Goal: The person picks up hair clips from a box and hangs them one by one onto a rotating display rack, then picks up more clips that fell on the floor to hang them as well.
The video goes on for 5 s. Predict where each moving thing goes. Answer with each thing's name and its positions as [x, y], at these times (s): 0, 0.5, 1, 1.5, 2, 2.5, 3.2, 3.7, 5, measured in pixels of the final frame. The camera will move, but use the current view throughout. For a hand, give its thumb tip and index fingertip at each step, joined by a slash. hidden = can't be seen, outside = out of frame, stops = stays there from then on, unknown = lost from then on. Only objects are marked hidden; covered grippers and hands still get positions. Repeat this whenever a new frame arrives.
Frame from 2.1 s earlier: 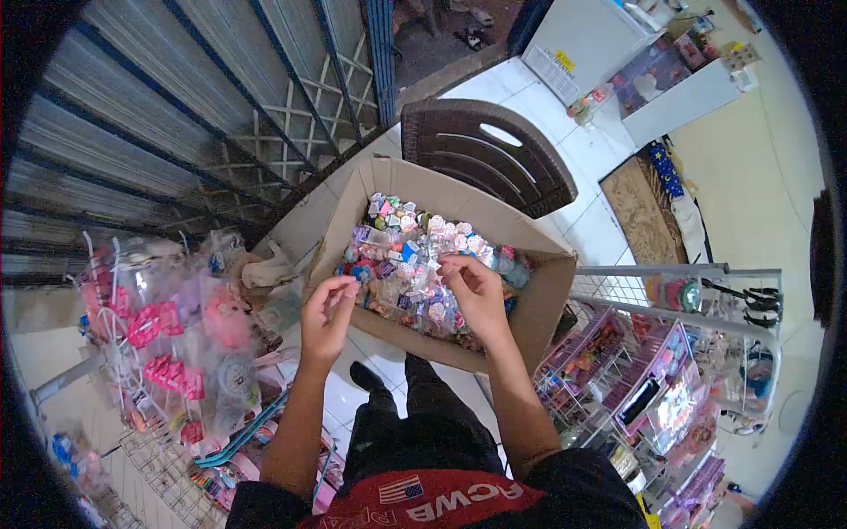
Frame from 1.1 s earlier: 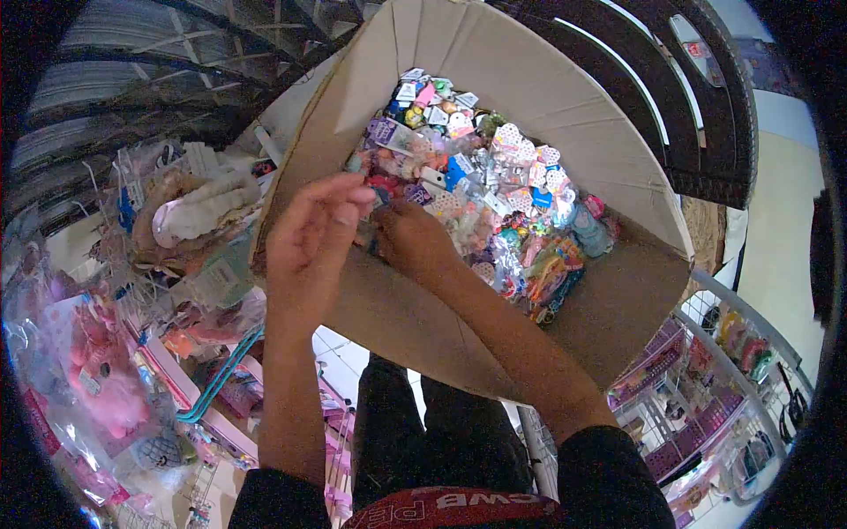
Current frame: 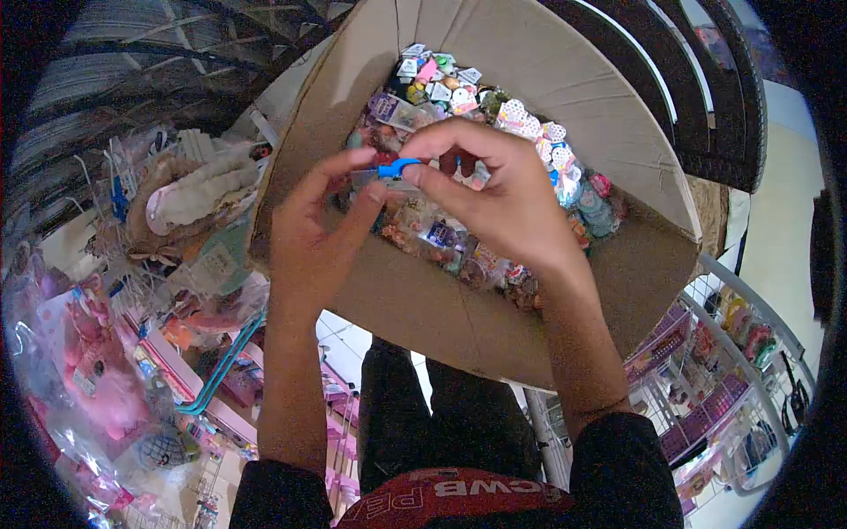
hair clip packet with blue header: [394, 177] [362, 153] [365, 153] [366, 154] [381, 178] [357, 162] [361, 161] [362, 161] outside
hair clip packet with blue header: hidden hidden hidden [396, 207] [388, 167] [366, 157] [368, 157] [368, 158] outside
hair clip packet with blue header: hidden hidden hidden hidden hidden hidden hidden [444, 179] outside
left hand: [374, 188]/[366, 161] [334, 165]/[330, 165] [337, 169]/[332, 163] [338, 167]/[334, 156] [363, 181]/[357, 162] [331, 170]/[325, 157] [334, 173]/[327, 157] [335, 172]/[332, 160] outside/[237, 515]
right hand: [419, 174]/[413, 157] [409, 171]/[409, 174] [367, 207]/[377, 198] [402, 208]/[401, 197] [408, 161]/[407, 144] [415, 145]/[416, 134] [372, 187]/[370, 149] [429, 179]/[435, 168] outside

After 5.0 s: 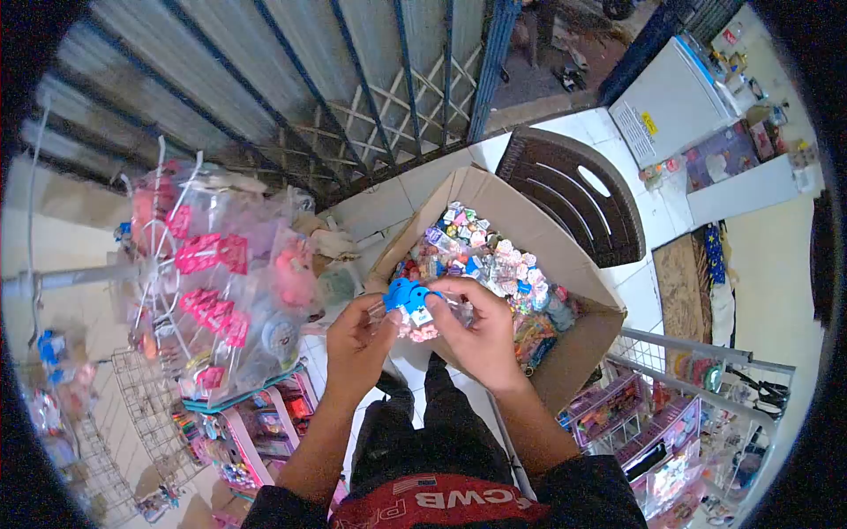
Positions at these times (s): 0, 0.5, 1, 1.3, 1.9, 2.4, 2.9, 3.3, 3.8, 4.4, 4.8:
hair clip packet with blue header: [402, 308] [248, 441] [163, 475] [161, 469] [153, 457] [150, 454] [144, 454] [138, 443] [128, 446] stops
hair clip packet with blue header: [409, 309] [265, 426] [174, 458] [171, 452] [163, 440] [161, 435] [155, 435] [150, 422] [143, 427] [147, 429] [154, 430]
hair clip packet with blue header: [422, 315] [249, 456] [140, 509] [109, 486] [106, 467] [104, 463] [73, 392] [65, 383] stops
left hand: [396, 320]/[390, 303] [243, 453]/[233, 430] [165, 484]/[153, 463] [160, 476]/[150, 456] [155, 467]/[145, 448] [151, 463]/[141, 442] [145, 463]/[135, 443] [139, 451]/[130, 432] [129, 453]/[125, 440] stops
right hand: [433, 303]/[435, 287] [259, 443]/[248, 430] [136, 498]/[121, 485] [98, 470]/[85, 452] [93, 448]/[83, 432] [90, 442]/[80, 427] [68, 373]/[64, 361] [70, 392]/[53, 371] [133, 448]/[111, 426] [145, 451]/[125, 424] [144, 457]/[127, 431]

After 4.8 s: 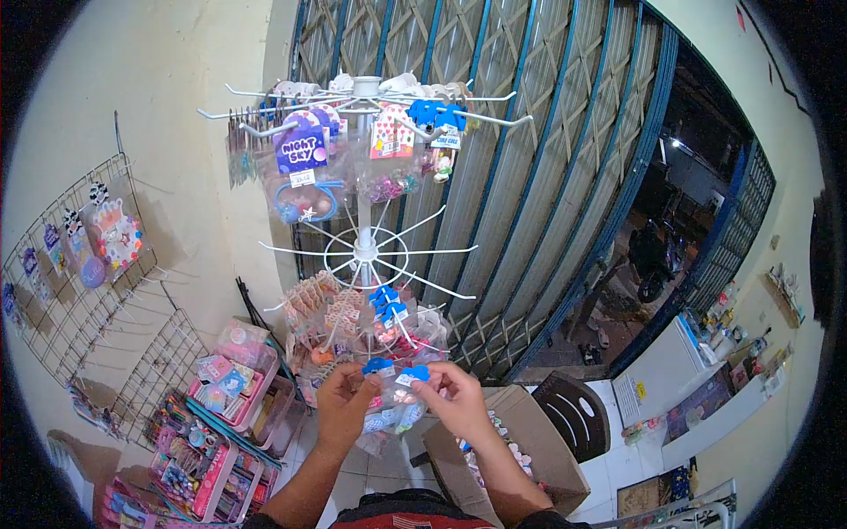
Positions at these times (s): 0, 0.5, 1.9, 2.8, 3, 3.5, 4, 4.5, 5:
hair clip packet with blue header: [380, 380] [368, 382] [380, 387] [412, 364] [415, 362] [396, 340] [387, 331] hidden hidden
hair clip packet with blue header: [409, 385] [414, 362] [394, 325] [394, 325] [394, 325] [394, 325] hidden hidden hidden
left hand: [374, 379]/[368, 375] [361, 381]/[360, 381] [366, 388]/[364, 384] [403, 365]/[402, 361] [407, 365]/[404, 362] [394, 356]/[396, 353] [441, 402]/[442, 401] [491, 419]/[493, 413] [510, 414]/[512, 408]
right hand: [416, 387]/[419, 370] [425, 355]/[422, 346] [429, 342]/[430, 332] [426, 351]/[425, 349] [426, 349]/[425, 347] [414, 328]/[415, 323] [485, 368]/[484, 363] [540, 408]/[538, 407] [550, 424]/[548, 422]

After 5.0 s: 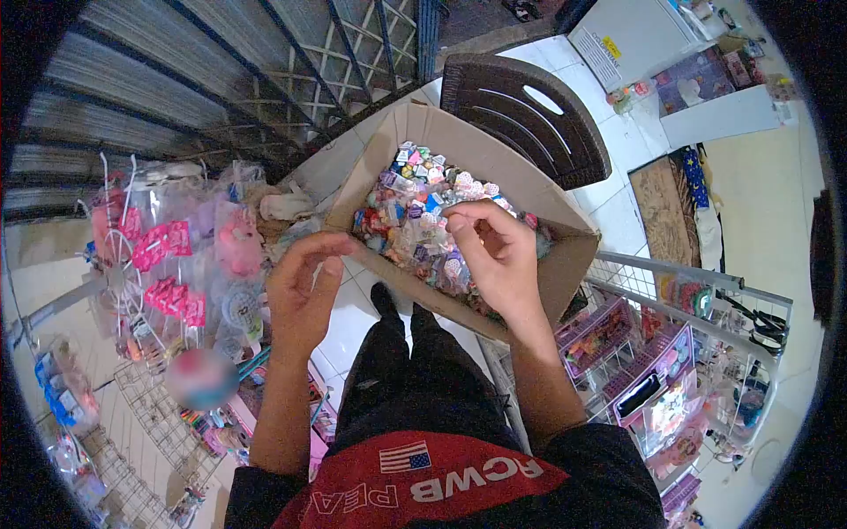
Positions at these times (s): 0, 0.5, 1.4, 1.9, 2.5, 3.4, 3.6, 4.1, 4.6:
hair clip packet with white dotted header: hidden hidden hidden hidden [405, 223] [392, 204] [390, 199] stops
left hand: [338, 260]/[338, 239] [387, 213]/[388, 205] [379, 200]/[381, 193] [377, 199]/[378, 193] [377, 197]/[378, 193] [382, 204]/[380, 197] [379, 203]/[376, 195] [375, 199]/[372, 195] [374, 197]/[371, 194]
right hand: [453, 223]/[448, 216] [456, 212]/[453, 207] [396, 244]/[396, 238] [391, 248]/[391, 245] [399, 225]/[396, 214] [420, 230]/[427, 230] [421, 257]/[431, 256] [391, 207]/[393, 191] [388, 220]/[394, 201]

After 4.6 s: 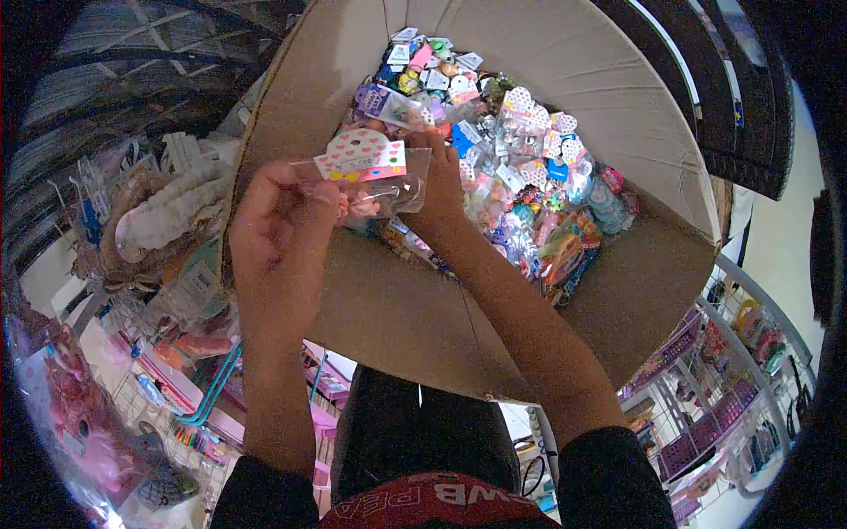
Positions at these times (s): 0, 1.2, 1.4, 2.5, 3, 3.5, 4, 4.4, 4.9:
hair clip packet with white dotted header: [371, 173] [351, 172] [335, 169] [340, 167] [355, 341] hidden hidden hidden hidden
yellow hair clip packet with blue header: hidden [380, 164] [362, 156] [364, 156] [402, 323] hidden hidden hidden hidden
yellow hair clip packet with blue header: hidden hidden hidden [451, 251] [520, 440] hidden hidden hidden hidden
left hand: [328, 189]/[322, 175] [338, 189]/[319, 182] [321, 186]/[304, 180] [322, 189]/[305, 182] [331, 377]/[313, 361] unknown
right hand: [378, 182]/[388, 145] [402, 154]/[401, 111] [428, 152]/[432, 130] [453, 264]/[450, 245] [527, 468]/[563, 434] unknown

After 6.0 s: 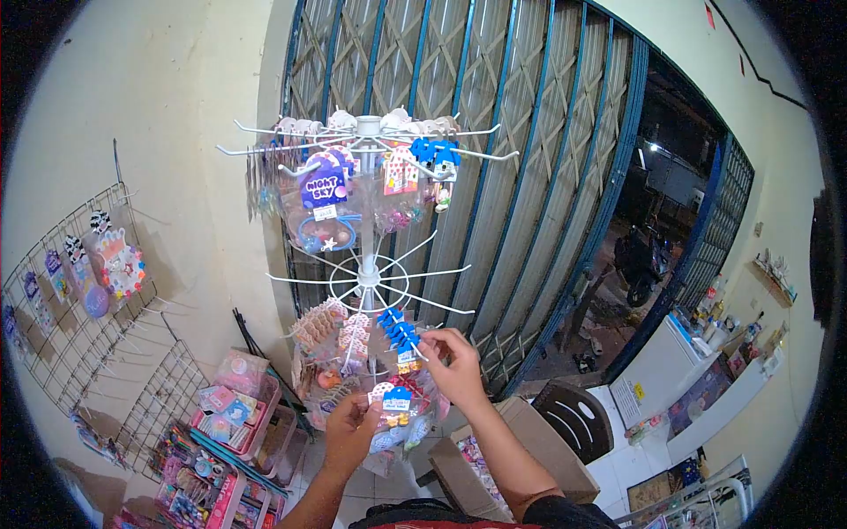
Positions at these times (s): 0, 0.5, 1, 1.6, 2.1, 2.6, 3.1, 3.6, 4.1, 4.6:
hair clip packet with white dotted header: [385, 402] [415, 392] [394, 395] [379, 394] [371, 387] [414, 390] [426, 377] [416, 366] stops
yellow hair clip packet with blue header: [396, 406] [430, 397] [431, 377] [417, 370] [409, 358] [413, 349] [413, 349] [413, 349] hidden hidden
left hand: [378, 407]/[375, 402] [409, 395]/[407, 392] [384, 396]/[388, 398] [371, 395]/[373, 399] [364, 392]/[364, 393] [404, 395]/[401, 392] [419, 380]/[419, 377] [413, 376]/[414, 373] [422, 416]/[422, 410] [481, 424]/[485, 410]
right hand: [424, 348]/[427, 338] [439, 394]/[441, 382] [438, 371]/[434, 361] [425, 362]/[421, 352] [419, 354]/[420, 343] [439, 377]/[441, 364] [436, 369]/[434, 365] [428, 356]/[425, 356] [448, 375]/[447, 372] [526, 406]/[527, 400]

